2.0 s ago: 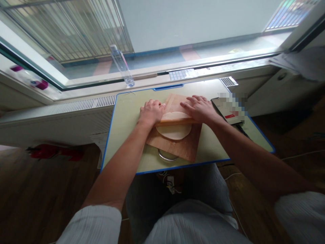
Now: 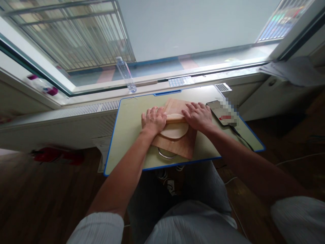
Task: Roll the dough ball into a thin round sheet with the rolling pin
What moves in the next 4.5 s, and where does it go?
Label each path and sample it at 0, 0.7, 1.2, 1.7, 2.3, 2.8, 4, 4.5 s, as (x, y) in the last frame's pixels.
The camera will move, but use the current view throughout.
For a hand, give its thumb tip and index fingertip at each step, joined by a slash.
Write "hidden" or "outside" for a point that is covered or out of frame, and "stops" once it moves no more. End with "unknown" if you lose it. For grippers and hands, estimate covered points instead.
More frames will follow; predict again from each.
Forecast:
wooden rolling pin: (175, 120) (174, 119) (173, 117) (173, 116) (173, 115) stops
left hand: (164, 113)/(163, 109) (165, 110)/(164, 108) (165, 108)/(164, 106) (165, 106)/(163, 103) (162, 103)/(162, 103) (160, 100)/(161, 102) stops
right hand: (184, 110)/(186, 104) (182, 109)/(182, 106) (180, 108)/(179, 103) unknown

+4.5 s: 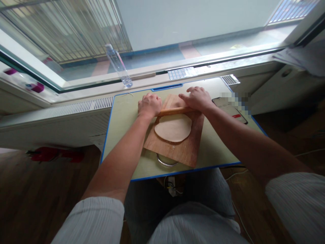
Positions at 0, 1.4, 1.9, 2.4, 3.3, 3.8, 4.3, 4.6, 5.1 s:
wooden rolling pin: (173, 111) (174, 116) (175, 119) (176, 122) (175, 131) (174, 120) (172, 115) stops
left hand: (158, 98)/(159, 101) (161, 106)/(160, 105) (162, 112)/(160, 112) (163, 118)/(159, 112) (166, 139)/(160, 126) (163, 115)/(160, 110) (161, 107)/(159, 103) stops

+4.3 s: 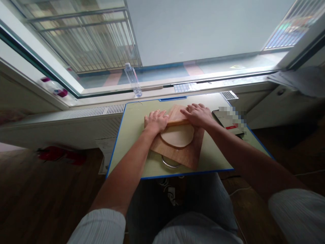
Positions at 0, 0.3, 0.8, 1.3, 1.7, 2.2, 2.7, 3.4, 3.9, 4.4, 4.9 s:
wooden rolling pin: (177, 123) (176, 121) (176, 122) (178, 129) (178, 129) (175, 126) (175, 128) (175, 130) (176, 131) (176, 134) (177, 137)
left hand: (167, 115)/(165, 112) (167, 113)/(165, 110) (167, 114)/(166, 111) (170, 125)/(168, 119) (163, 123)/(161, 120) (164, 113)/(161, 111) (164, 115)/(161, 113) (164, 118)/(162, 115) (165, 121)/(163, 117) (166, 124)/(164, 119) (166, 128)/(163, 122)
right hand: (181, 110)/(186, 108) (179, 106)/(185, 104) (181, 109)/(187, 104) (187, 120)/(191, 114) (189, 121)/(189, 116) (182, 114)/(181, 112) (181, 112)/(186, 107) (181, 115)/(187, 107) (182, 117)/(188, 108) (185, 121)/(191, 111) (188, 127)/(195, 116)

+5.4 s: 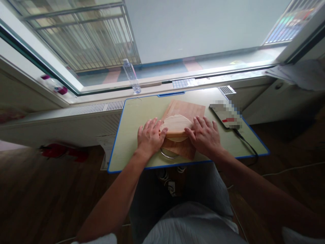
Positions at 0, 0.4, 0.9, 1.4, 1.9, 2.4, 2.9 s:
wooden rolling pin: (176, 134) (177, 137) (177, 140) (179, 138) (180, 130) (182, 126) (183, 123)
left hand: (166, 128)/(161, 121) (165, 133)/(160, 123) (165, 142)/(159, 129) (167, 131)/(164, 120) (173, 115)/(171, 110) (177, 108)/(175, 105) (176, 100)/(174, 101)
right hand: (187, 127)/(194, 118) (188, 134)/(195, 121) (188, 144)/(197, 128) (189, 142)/(196, 128) (191, 127)/(197, 119) (193, 118)/(197, 112) (195, 111)/(198, 107)

